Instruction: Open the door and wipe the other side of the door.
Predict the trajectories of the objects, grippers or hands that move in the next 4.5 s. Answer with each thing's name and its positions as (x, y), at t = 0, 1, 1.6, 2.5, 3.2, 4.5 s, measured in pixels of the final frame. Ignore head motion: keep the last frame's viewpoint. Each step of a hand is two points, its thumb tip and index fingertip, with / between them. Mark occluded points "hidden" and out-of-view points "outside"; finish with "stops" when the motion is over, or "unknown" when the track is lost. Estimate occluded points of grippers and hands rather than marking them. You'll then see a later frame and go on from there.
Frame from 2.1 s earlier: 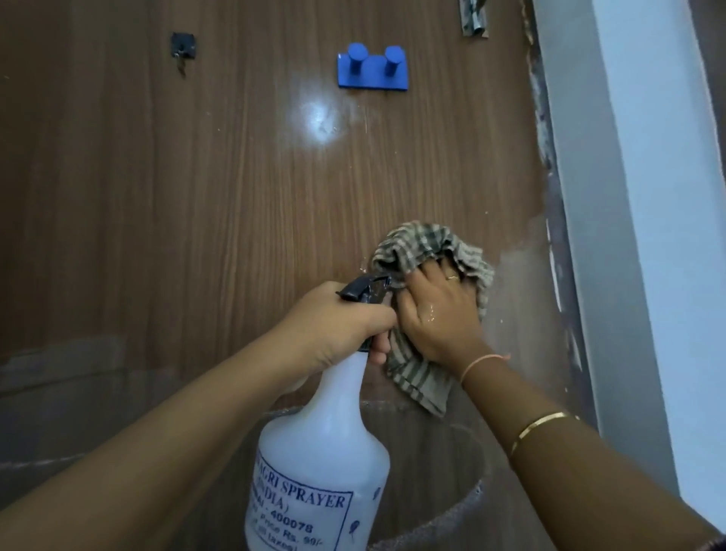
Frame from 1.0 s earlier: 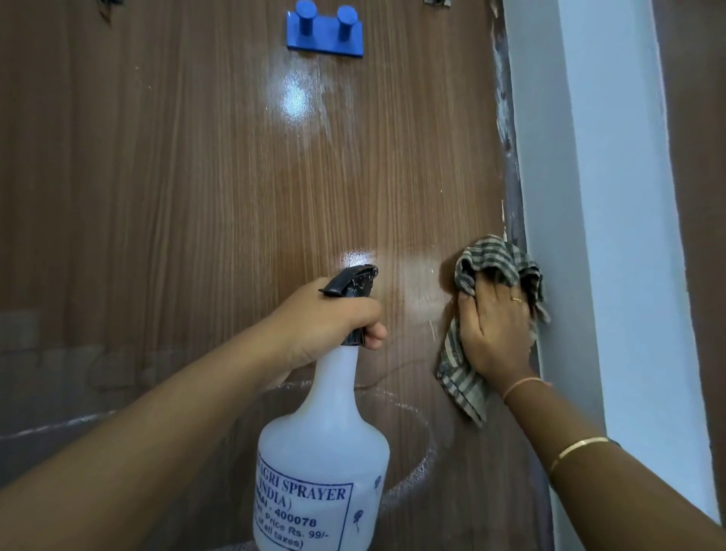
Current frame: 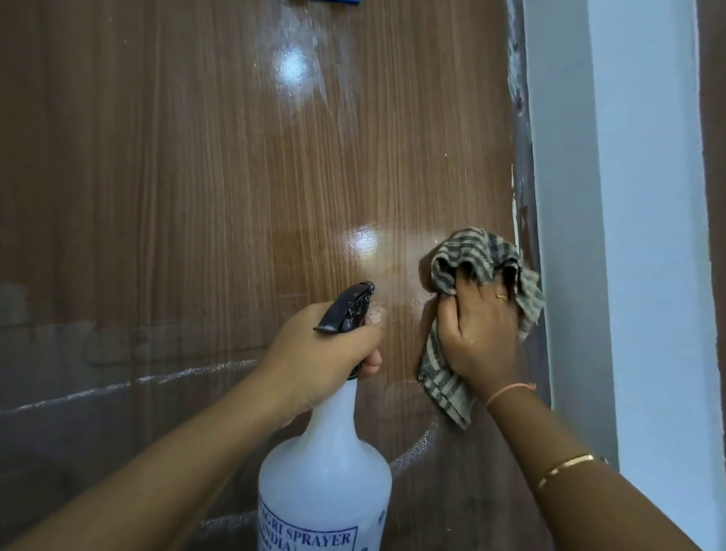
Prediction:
white spray bottle with black trigger: (328, 454) outside outside hidden hidden hidden
checkered cloth: (479, 304) (283, 317) (192, 334) outside outside outside
left hand: (385, 337)/(383, 352) (3, 409)/(23, 427) outside outside outside outside
right hand: (448, 294)/(449, 274) (240, 315)/(265, 300) (152, 332)/(182, 314) outside outside outside

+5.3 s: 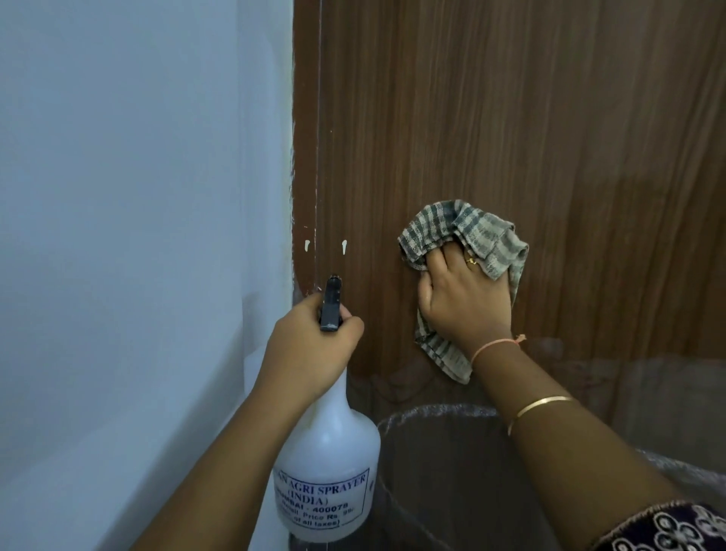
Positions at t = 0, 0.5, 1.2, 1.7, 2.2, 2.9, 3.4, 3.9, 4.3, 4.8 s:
white spray bottle with black trigger: (328, 429) (334, 444) (434, 434) (486, 441) (562, 439) (654, 454) outside outside outside outside
checkered cloth: (463, 267) (499, 301) (487, 318) (647, 325) (588, 326) outside outside outside outside outside
left hand: (350, 309)/(352, 317) (365, 323)/(366, 336) (462, 334)/(457, 338) (514, 348)/(513, 351) (603, 349)/(591, 358) (691, 374)/(684, 378) outside outside outside outside
right hand: (434, 269)/(444, 268) (469, 301)/(478, 297) (460, 320)/(467, 320) (614, 322)/(616, 306) (564, 333)/(565, 329) (702, 339)/(700, 321) outside outside outside outside

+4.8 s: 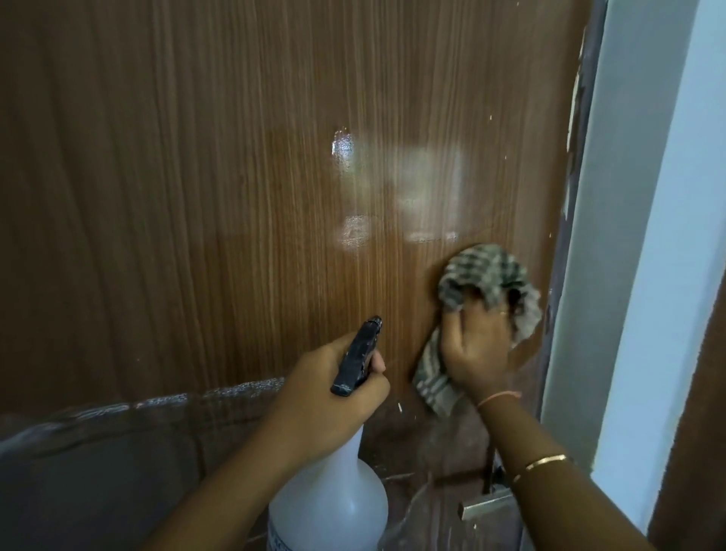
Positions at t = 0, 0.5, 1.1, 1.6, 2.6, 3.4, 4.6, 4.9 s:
white spray bottle with black trigger: (332, 471) (270, 501) (134, 544) outside outside hidden outside outside
checkered cloth: (480, 312) (496, 369) (394, 325) (297, 387) (108, 422) outside outside outside
left hand: (384, 379)/(386, 377) (330, 398)/(334, 392) (209, 415)/(232, 394) (35, 499)/(65, 474) outside outside outside outside
right hand: (453, 302)/(453, 295) (475, 335)/(500, 328) (362, 316)/(371, 316) (235, 392)/(258, 384) (25, 472)/(64, 438) outside outside outside

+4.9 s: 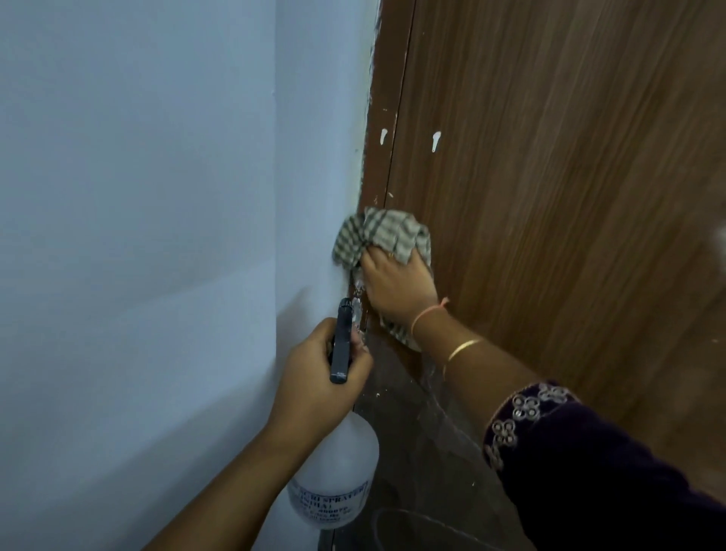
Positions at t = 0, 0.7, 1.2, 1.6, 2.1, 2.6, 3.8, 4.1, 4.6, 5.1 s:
white spray bottle with black trigger: (336, 429) (358, 469) (345, 486) (326, 508) (388, 532) outside outside outside outside outside
checkered cloth: (386, 256) (475, 324) (468, 356) (395, 351) (596, 464) (600, 451) outside outside outside outside
left hand: (363, 344)/(360, 347) (392, 372)/(390, 374) (378, 390)/(376, 392) (362, 407)/(359, 414) (434, 433)/(432, 433) (514, 466)/(509, 466) outside outside outside outside
right hand: (375, 281)/(375, 260) (450, 333)/(452, 306) (442, 365)/(445, 356) (373, 384)/(375, 349) (565, 475)/(571, 479) (543, 448)/(546, 427) outside outside outside outside

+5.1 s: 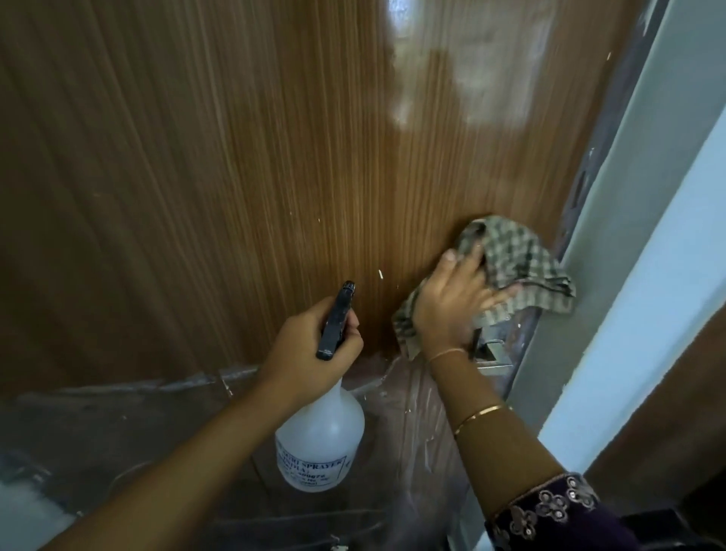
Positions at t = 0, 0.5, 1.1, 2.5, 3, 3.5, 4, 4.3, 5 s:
white spray bottle with black trigger: (323, 403) (313, 422) (280, 441) (332, 444) (346, 450) (378, 450) (365, 446) (353, 456) (204, 508)
checkered cloth: (493, 278) (434, 341) (436, 336) (458, 408) (514, 377) (531, 324) (497, 389) (484, 402) (382, 357)
left hand: (359, 333)/(358, 328) (357, 349)/(358, 343) (338, 369)/(336, 364) (382, 375)/(381, 374) (396, 387)/(395, 385) (430, 388)/(431, 385) (414, 384)/(414, 380) (399, 389)/(401, 388) (270, 430)/(263, 429)
right hand: (449, 252)/(469, 243) (423, 327)/(443, 324) (439, 296)/(468, 295) (432, 378)/(453, 374) (483, 399)/(499, 365) (532, 343)/(521, 297) (505, 404)/(503, 355) (456, 403)/(482, 379) (359, 369)/(370, 363)

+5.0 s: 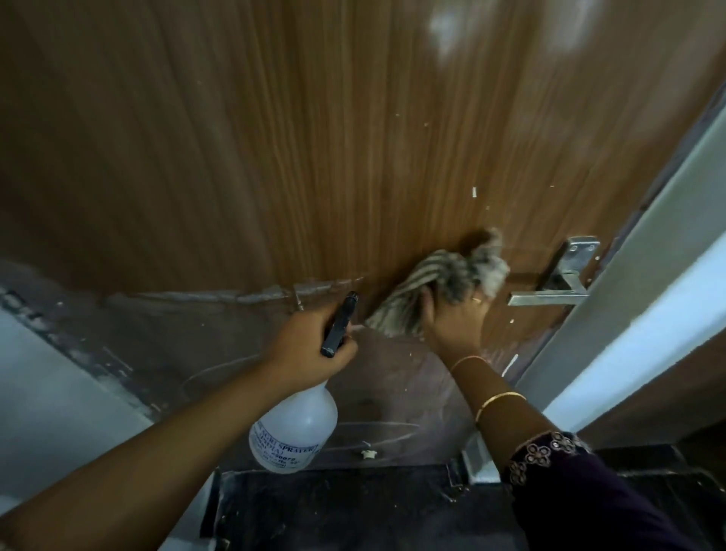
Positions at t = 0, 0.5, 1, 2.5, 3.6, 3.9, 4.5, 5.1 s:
white spray bottle with black trigger: (303, 398) (203, 420) (110, 440) outside outside outside (62, 452) (148, 437)
checkered cloth: (445, 284) (326, 295) (225, 310) outside outside (90, 323) (227, 303) (314, 286)
left hand: (358, 337)/(347, 338) (245, 349)/(238, 354) (143, 360)/(137, 362) outside outside outside (86, 368)/(76, 366) (180, 368)/(177, 362)
right hand: (422, 293)/(429, 290) (298, 323)/(307, 328) (225, 340)/(238, 330) outside outside (102, 345)/(58, 319) (240, 305)/(230, 282) (293, 307)/(306, 280)

